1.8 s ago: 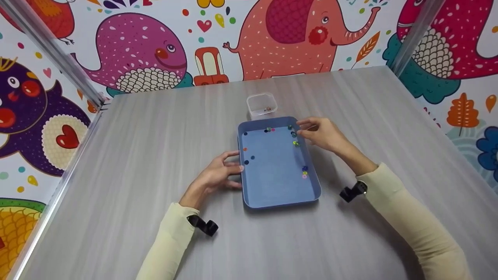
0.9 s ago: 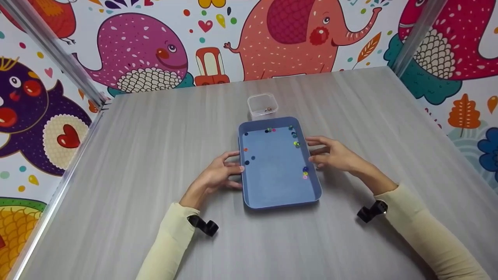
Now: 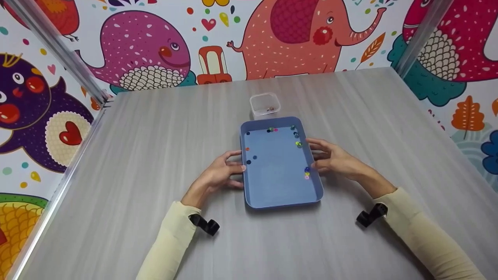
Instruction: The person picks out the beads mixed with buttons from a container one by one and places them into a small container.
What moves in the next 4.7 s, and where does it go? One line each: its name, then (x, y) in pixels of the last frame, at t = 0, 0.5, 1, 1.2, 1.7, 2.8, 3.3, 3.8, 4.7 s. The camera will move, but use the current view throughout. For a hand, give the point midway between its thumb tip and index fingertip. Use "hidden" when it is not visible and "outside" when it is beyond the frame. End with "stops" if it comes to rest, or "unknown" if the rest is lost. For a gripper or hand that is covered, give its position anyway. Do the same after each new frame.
left hand: (244, 163) (244, 163) (239, 160) (239, 158) (248, 149) (269, 134) stops

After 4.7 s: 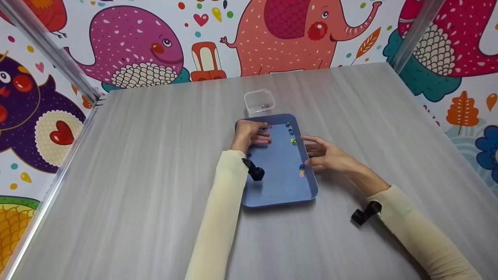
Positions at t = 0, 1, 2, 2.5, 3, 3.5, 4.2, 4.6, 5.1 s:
small olive-green bead: (267, 127) hidden (269, 123) (264, 113) (255, 106) hidden hidden hidden hidden
left hand: (266, 130) (268, 131) (268, 127) (262, 117) (253, 110) (252, 110) (252, 110) (255, 111) (264, 115)

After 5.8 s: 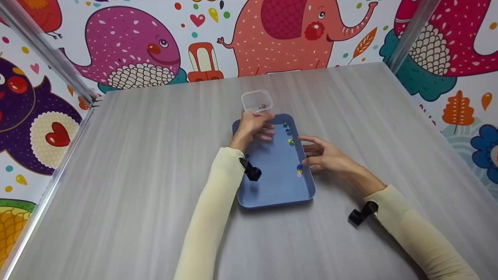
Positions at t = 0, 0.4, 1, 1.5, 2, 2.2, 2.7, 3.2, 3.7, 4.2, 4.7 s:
left hand: (273, 120) (278, 125) (280, 127) stops

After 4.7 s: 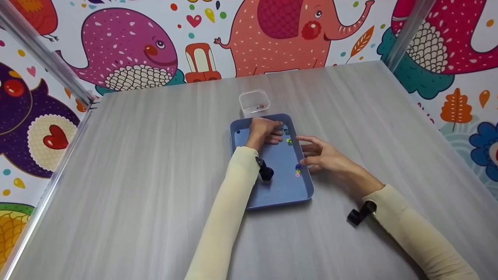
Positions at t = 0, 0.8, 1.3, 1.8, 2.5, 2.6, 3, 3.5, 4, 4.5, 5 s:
small green bead: (281, 124) (276, 117) (269, 109) (258, 105) (252, 105) (252, 105) hidden hidden hidden hidden hidden
left hand: (280, 129) (274, 120) (269, 113) (257, 109) (250, 110) (250, 110) (251, 110) (256, 112) (263, 115) (274, 122) (281, 126)

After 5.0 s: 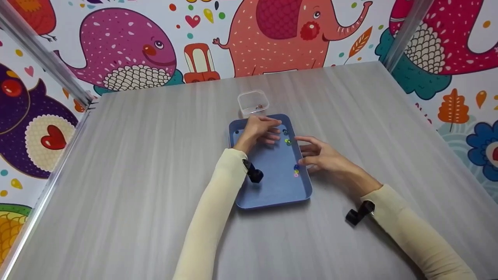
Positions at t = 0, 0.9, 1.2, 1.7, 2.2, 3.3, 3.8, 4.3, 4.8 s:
small teal bead: (284, 131) (284, 131) hidden hidden hidden (276, 122) (267, 115) (258, 107) (249, 106)
left hand: (280, 127) (284, 134) (285, 135) (285, 136) (285, 136) (275, 126) (268, 120) (258, 111) (250, 110)

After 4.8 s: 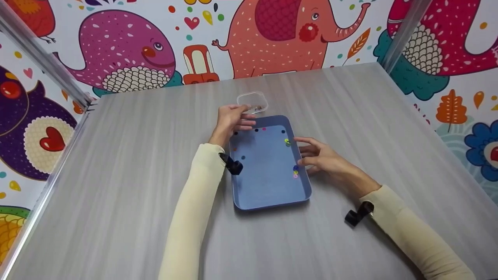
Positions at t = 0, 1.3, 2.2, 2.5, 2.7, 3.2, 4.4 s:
left hand: (249, 111) (246, 112) (260, 119) (268, 123) (272, 127) (279, 135) (288, 144)

